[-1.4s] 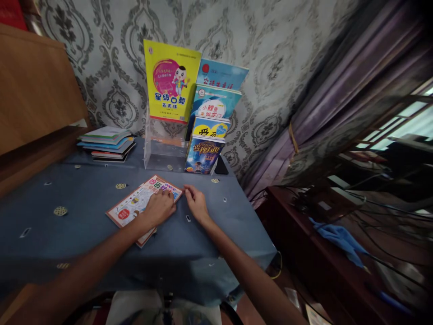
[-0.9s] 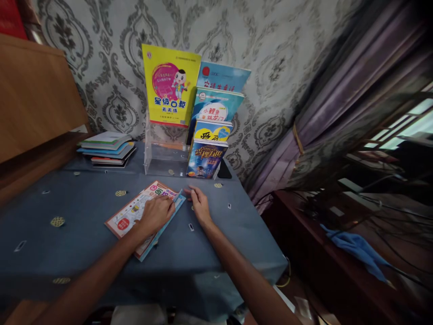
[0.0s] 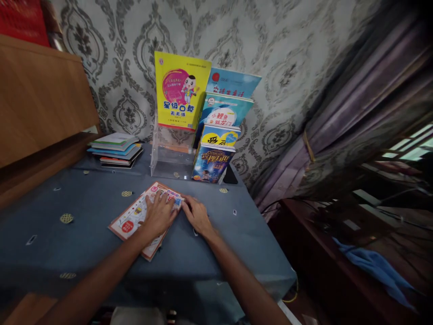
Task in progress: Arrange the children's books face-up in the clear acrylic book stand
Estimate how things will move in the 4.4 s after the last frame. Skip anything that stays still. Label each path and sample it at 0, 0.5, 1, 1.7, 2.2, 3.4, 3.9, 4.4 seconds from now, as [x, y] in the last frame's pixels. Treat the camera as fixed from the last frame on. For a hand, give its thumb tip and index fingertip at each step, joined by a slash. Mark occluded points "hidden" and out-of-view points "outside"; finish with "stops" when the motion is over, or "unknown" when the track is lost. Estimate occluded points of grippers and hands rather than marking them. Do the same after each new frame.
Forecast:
white and orange cartoon picture books: [147, 217] [151, 217] [152, 219] [174, 216] [171, 216] [170, 216] [171, 217] [175, 214]
left hand: [174, 207]/[174, 200] [163, 197]/[165, 198] [160, 194]/[158, 186] [169, 196]/[169, 188] [170, 197]/[170, 190] [161, 218]/[159, 202] [159, 206]/[160, 194] [166, 186]/[162, 188]
right hand: [182, 202]/[177, 197] [178, 205]/[175, 196] [179, 205]/[175, 196] [185, 203]/[180, 194] [199, 255]/[187, 238] [184, 236]/[181, 225] [174, 217]/[176, 201] [183, 206]/[186, 195]

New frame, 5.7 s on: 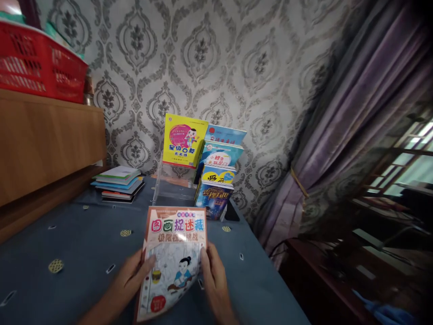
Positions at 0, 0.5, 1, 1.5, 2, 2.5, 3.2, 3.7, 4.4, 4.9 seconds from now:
white and orange cartoon picture books: [174, 259] [171, 226] [182, 134] [179, 148] [180, 157] [180, 157] [180, 159] stops
left hand: [157, 257]/[160, 254] [157, 231]/[162, 223] [163, 141]/[167, 136] unknown
right hand: [202, 256]/[195, 243] [189, 218]/[191, 225] [199, 143]/[198, 145] [195, 155]/[193, 153] [197, 145]/[192, 135] [188, 175]/[180, 169] [188, 214]/[181, 212] [181, 238]/[174, 239] [176, 233]/[171, 235] [176, 235]/[171, 237]

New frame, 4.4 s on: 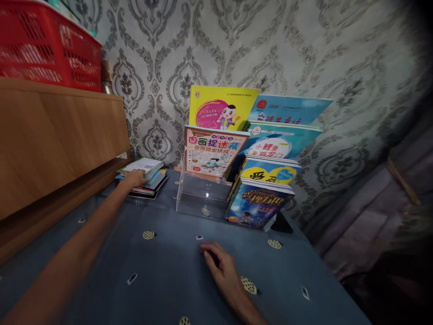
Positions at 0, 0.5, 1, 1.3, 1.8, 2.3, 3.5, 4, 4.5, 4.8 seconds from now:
thin white booklet: [142, 165] [141, 167] [135, 183] [170, 273] [187, 309] [223, 298] [212, 290] [216, 296] [217, 291] [218, 290]
left hand: [149, 179]/[144, 177] [137, 177]/[141, 178] [139, 204]/[144, 202] [160, 223]/[162, 228] [162, 282]/[172, 258] [196, 287]/[192, 267] [225, 280]/[231, 265] unknown
right hand: [205, 250]/[198, 249] [205, 254]/[198, 253] [206, 255]/[198, 255] [206, 256]/[197, 254] [209, 259]/[200, 254] [205, 275]/[194, 266] [239, 279]/[234, 259] [241, 281]/[237, 260] outside/[189, 300] outside/[249, 306]

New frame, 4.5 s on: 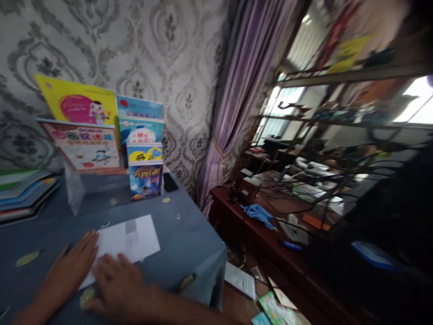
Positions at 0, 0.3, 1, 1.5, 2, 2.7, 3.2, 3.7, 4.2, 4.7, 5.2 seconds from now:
thin white booklet: [122, 247] [121, 245] [119, 246] [119, 246] [124, 244] [122, 278] [119, 293] [112, 247] [115, 250] stops
left hand: [90, 254]/[99, 239] [92, 249]/[98, 236] [106, 289]/[112, 263] [87, 293]/[98, 272] [89, 289]/[101, 270] [83, 314]/[106, 277] outside/[108, 304] [93, 245]/[91, 231] [98, 242]/[103, 231] stops
right hand: [82, 311]/[92, 269] [143, 264]/[146, 241] [151, 260]/[150, 240] [137, 263]/[136, 242] [140, 230]/[141, 218] [151, 306]/[147, 264] [159, 285]/[151, 281] [130, 248]/[130, 243] [138, 248]/[134, 247] [103, 242]/[93, 227] [135, 222]/[128, 215]

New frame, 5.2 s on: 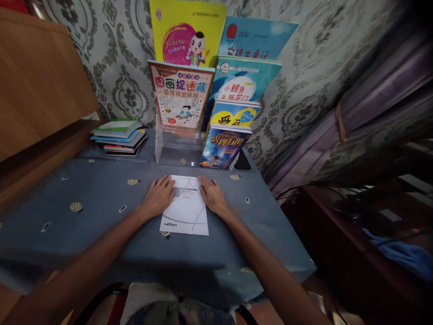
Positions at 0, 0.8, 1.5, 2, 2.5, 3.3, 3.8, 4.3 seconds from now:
left hand: [173, 190]/[176, 183] [163, 230]/[174, 221] [187, 220]/[195, 214] [204, 243]/[216, 235] [170, 261]/[185, 241] [159, 252]/[172, 238] [179, 203]/[184, 194] [181, 186]/[185, 179]
right hand: [202, 188]/[196, 178] [200, 188]/[194, 180] [202, 187]/[195, 178] [198, 185]/[197, 177] [194, 190]/[197, 177] [177, 218]/[179, 201] [186, 218]/[188, 201] [191, 199]/[191, 187]

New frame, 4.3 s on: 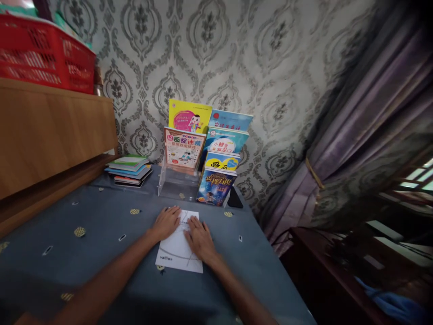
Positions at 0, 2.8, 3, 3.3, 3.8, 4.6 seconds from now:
thin white booklet: [181, 239] [183, 151] stops
left hand: [178, 219]/[182, 212] [168, 145]/[171, 142] [168, 145]/[171, 142] [168, 147]/[166, 139] [170, 147]/[168, 144] [170, 148]/[168, 145]
right hand: [186, 231]/[187, 220] [200, 150]/[195, 150] [200, 151]/[196, 151] [200, 151]/[197, 150] stops

